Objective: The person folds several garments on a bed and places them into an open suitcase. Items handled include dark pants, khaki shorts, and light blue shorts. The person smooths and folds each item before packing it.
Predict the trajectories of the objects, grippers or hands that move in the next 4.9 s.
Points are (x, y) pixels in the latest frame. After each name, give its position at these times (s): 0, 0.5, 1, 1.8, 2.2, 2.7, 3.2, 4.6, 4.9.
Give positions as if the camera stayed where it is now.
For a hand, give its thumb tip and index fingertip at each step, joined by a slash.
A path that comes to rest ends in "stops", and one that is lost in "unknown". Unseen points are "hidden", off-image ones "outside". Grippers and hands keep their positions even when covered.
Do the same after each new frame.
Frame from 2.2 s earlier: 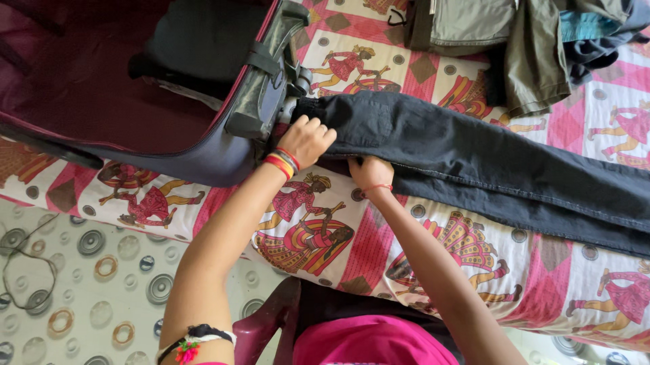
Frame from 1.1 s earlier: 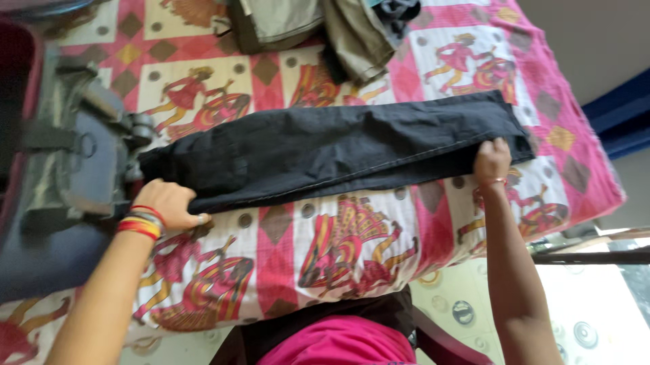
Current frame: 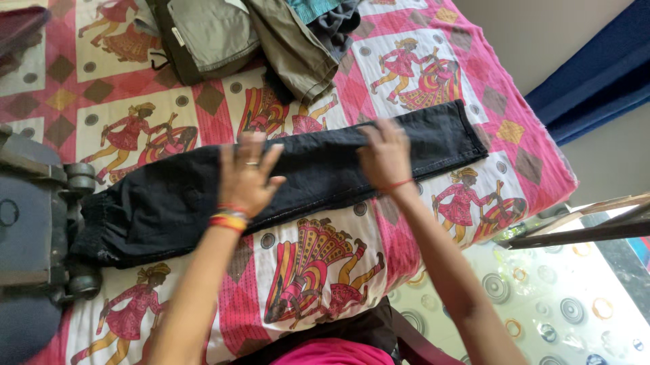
black pants: (289, 180) (291, 176) (287, 179) (255, 185) (256, 185) (264, 181) (266, 177) (318, 171) (318, 168)
left hand: (283, 180)/(274, 146) (324, 195)/(309, 145) (327, 194)/(309, 144) (327, 193)/(318, 148) (327, 193)/(317, 150) (351, 172)/(346, 140) (348, 171)/(348, 142) (347, 156)/(333, 137) (355, 172)/(343, 140)
right hand: (363, 155)/(365, 133) (425, 134)/(444, 106) (466, 131)/(480, 136) (341, 158)/(348, 149) (343, 148)/(345, 138) (356, 149)/(365, 120) (392, 148)/(398, 135) (350, 164)/(349, 135) (377, 155)/(388, 132)

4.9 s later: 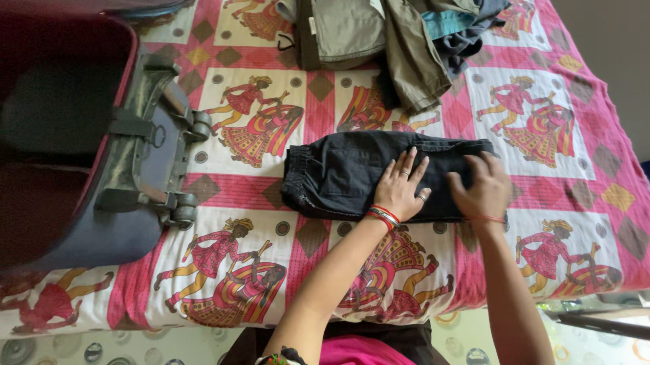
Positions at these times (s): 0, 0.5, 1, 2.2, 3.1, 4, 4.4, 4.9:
black pants: (391, 176) (401, 173) (360, 179) (312, 158) (299, 160) outside (46, 229) (66, 236)
left hand: (429, 189)/(426, 156) (432, 191)/(428, 157) (348, 160)/(338, 147) (322, 150)/(302, 119) (273, 155)/(251, 146) outside outside (15, 263)/outside
right hand: (455, 179)/(473, 160) (491, 185)/(491, 172) (378, 170)/(405, 139) (346, 128)/(361, 104) (328, 150)/(320, 152) outside (51, 210)/(8, 169) (60, 229)/(10, 197)

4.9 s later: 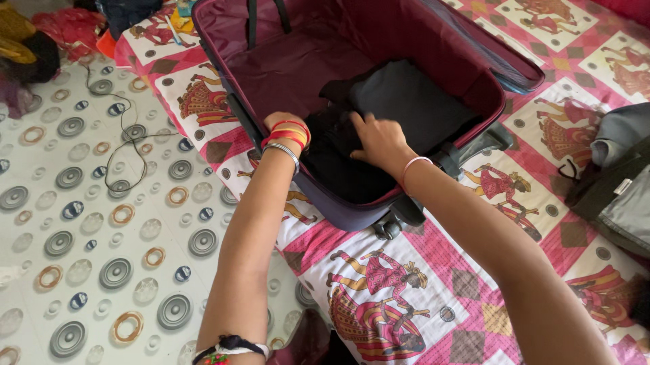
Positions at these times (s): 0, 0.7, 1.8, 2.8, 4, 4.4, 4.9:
black pants: (340, 157) (361, 167) (357, 151) stops
khaki shorts: (622, 203) (622, 203) (622, 203) outside (609, 312) (602, 303) (593, 297)
left hand: (302, 143)/(294, 129) (364, 135)/(366, 127) (607, 303)/(616, 275) (547, 294)/(554, 289) (528, 224)/(517, 203) (494, 183)/(490, 169) (474, 206)/(476, 198)
right hand: (354, 155)/(357, 116) (371, 145)/(375, 134) (616, 296)/outside (639, 316)/outside outside (615, 326)/(629, 325) (531, 327)/(543, 319)

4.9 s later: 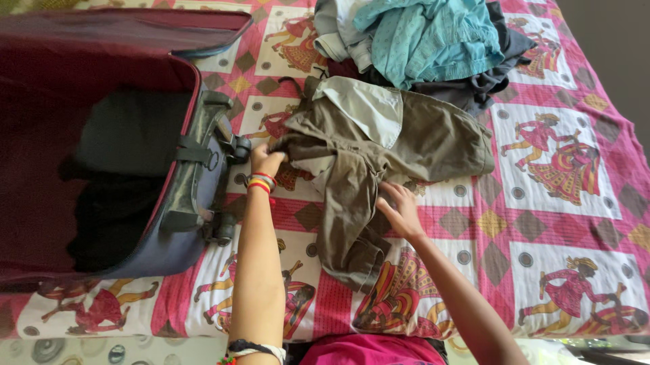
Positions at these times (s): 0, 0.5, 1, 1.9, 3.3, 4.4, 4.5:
khaki shorts: (371, 157) (386, 168) (381, 164) (376, 185) (370, 183) (382, 163) (382, 165)
left hand: (284, 154)/(282, 146) (292, 139)/(276, 120) (287, 169)/(274, 158) (254, 213)/(245, 210) (327, 252)/(337, 229) (304, 127)/(308, 120) (306, 133)/(310, 123)
right hand: (375, 203)/(379, 189) (420, 147)/(421, 143) (416, 195)/(433, 184) (496, 173)/(504, 165) (483, 179)/(485, 165) (467, 133)/(471, 125) (464, 136)/(469, 124)

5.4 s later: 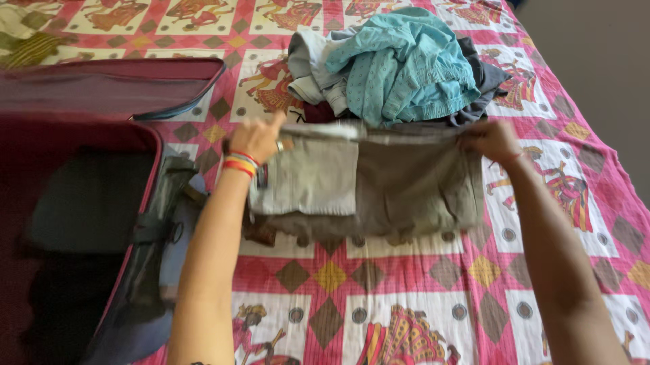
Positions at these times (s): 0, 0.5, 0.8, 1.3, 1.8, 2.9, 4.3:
khaki shorts: (357, 185) (355, 185) (351, 205) (356, 222) stops
left hand: (292, 144)/(277, 120) (270, 219)/(270, 214) (268, 258)/(274, 253) (321, 215)/(307, 192) (323, 210)/(302, 183) (400, 263)/(403, 231) (410, 288)/(409, 240)
right hand: (461, 141)/(463, 131) (479, 198)/(475, 198) (475, 248)/(466, 243) (431, 219)/(437, 206) (404, 180)/(418, 152) (450, 230)/(478, 218) (468, 241)/(494, 233)

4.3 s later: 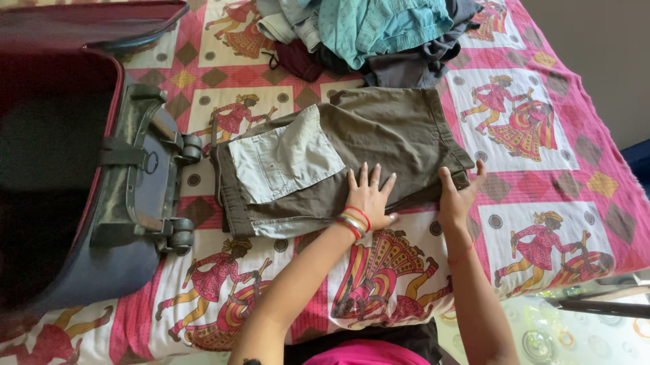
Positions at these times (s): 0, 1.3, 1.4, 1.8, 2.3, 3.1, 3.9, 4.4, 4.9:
khaki shorts: (340, 160) (334, 153) (333, 153) (333, 151) (301, 162) (295, 162) (300, 160) (303, 154) (343, 148)
left hand: (395, 218)/(392, 173) (376, 171)/(380, 147) (376, 171)/(381, 147) (376, 171)/(380, 146) (363, 199)/(360, 175) (345, 192)/(328, 160) (346, 184)/(318, 145) (349, 183)/(323, 147) (379, 199)/(374, 151)
right hand: (447, 167)/(472, 159) (427, 147)/(444, 152) (421, 144)/(437, 142) (416, 134)/(402, 129) (359, 179)/(336, 149) (338, 156)/(330, 142) (328, 123)/(337, 95) (363, 158)/(365, 137) (401, 129)/(400, 115)

